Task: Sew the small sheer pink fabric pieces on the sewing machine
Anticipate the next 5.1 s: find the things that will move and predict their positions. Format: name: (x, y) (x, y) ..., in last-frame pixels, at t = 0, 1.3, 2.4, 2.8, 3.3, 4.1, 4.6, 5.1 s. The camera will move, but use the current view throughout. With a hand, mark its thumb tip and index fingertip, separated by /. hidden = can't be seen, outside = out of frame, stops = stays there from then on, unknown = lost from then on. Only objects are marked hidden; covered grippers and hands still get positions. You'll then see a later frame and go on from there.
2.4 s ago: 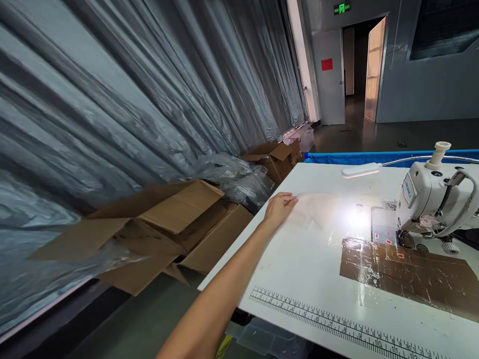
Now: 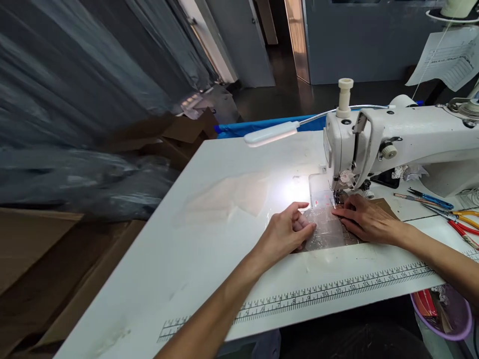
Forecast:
sheer pink fabric piece: (326, 227) (323, 225) (329, 219) (328, 222) (328, 220) (329, 210) (331, 211) (332, 218)
left hand: (315, 225)/(311, 207) (317, 215)/(306, 202) (332, 212)/(333, 201) (334, 213)/(334, 202) (335, 213)/(335, 201) (329, 202)/(325, 194) (333, 231)/(333, 232) (333, 224)/(336, 227)
right hand: (341, 220)/(330, 213) (351, 232)/(337, 232) (346, 222)/(332, 217) (346, 222)/(333, 219) (348, 221)/(334, 218) (350, 217)/(334, 210) (352, 209)/(340, 207) (349, 215)/(336, 207)

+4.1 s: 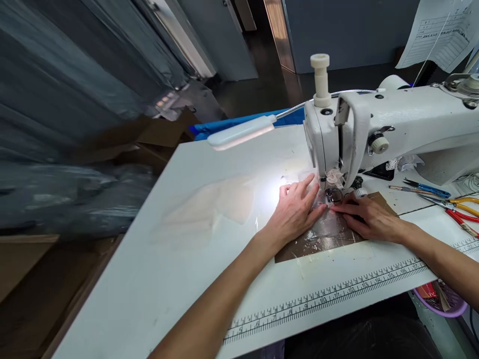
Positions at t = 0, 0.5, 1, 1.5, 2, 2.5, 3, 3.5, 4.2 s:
sheer pink fabric piece: (323, 210) (324, 211) (325, 220) (325, 219) (326, 219) (324, 215) (321, 209) (320, 204) (314, 190)
left hand: (322, 201)/(318, 193) (327, 234)/(328, 233) (327, 227)/(331, 229) (330, 230)/(334, 234) (329, 233)/(335, 236) (329, 237)/(333, 230) (327, 234)/(332, 219) (327, 230)/(330, 209) (328, 227)/(325, 203)
right hand: (345, 216)/(328, 210) (347, 207)/(334, 206) (345, 214)/(330, 206) (344, 216)/(329, 210) (345, 217)/(329, 212) (342, 214)/(329, 210) (338, 215)/(326, 208) (340, 215)/(327, 210) (349, 189)/(352, 202)

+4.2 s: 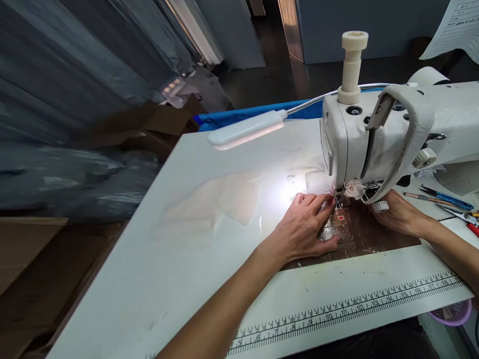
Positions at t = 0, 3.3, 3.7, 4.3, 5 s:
sheer pink fabric piece: hidden (197, 215) (226, 215) (350, 319) (348, 237)
left hand: (337, 235)/(334, 208) (173, 205)/(179, 204) (215, 210)/(226, 205) (343, 292)/(373, 252) (320, 232)/(325, 215)

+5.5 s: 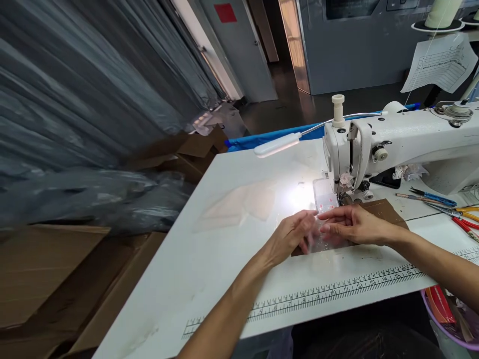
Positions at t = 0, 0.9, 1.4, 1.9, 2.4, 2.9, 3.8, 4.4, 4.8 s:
sheer pink fabric piece: (327, 229) (329, 227) (328, 227) (328, 227) (336, 222) stops
left hand: (320, 218)/(323, 215) (324, 218)/(311, 206) (324, 223)/(312, 206) (318, 214)/(311, 201) (339, 215)/(337, 209) (336, 212)/(337, 202) (337, 214)/(339, 202) (338, 214)/(337, 213) (338, 225)/(341, 219)
right hand: (323, 227)/(317, 223) (353, 222)/(339, 221) (354, 223)/(339, 221) (360, 234)/(342, 237) (356, 229)/(341, 228) (353, 224)/(338, 222) (352, 223)/(336, 221) (353, 223)/(339, 221) (353, 223)/(338, 216)

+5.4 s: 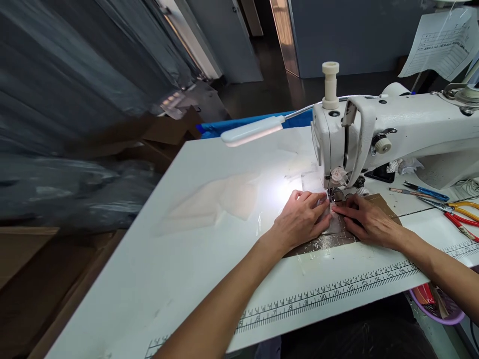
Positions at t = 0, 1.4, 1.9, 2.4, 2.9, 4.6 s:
sheer pink fabric piece: (326, 213) (327, 217) (326, 218) (325, 219) (323, 215) (315, 187)
left hand: (330, 214)/(329, 205) (329, 227)/(331, 230) (329, 227)/(332, 230) (328, 230)/(333, 231) (325, 241)/(332, 231) (330, 226)/(328, 199)

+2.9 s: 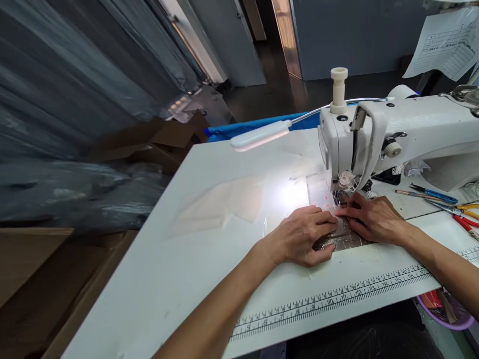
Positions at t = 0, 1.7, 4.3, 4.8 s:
sheer pink fabric piece: (329, 217) (321, 190) hidden hidden
sheer pink fabric piece: hidden hidden (213, 206) (199, 212)
left hand: (332, 244)/(339, 234) (336, 229)/(334, 202) (196, 191)/(195, 190) (172, 201)/(183, 199)

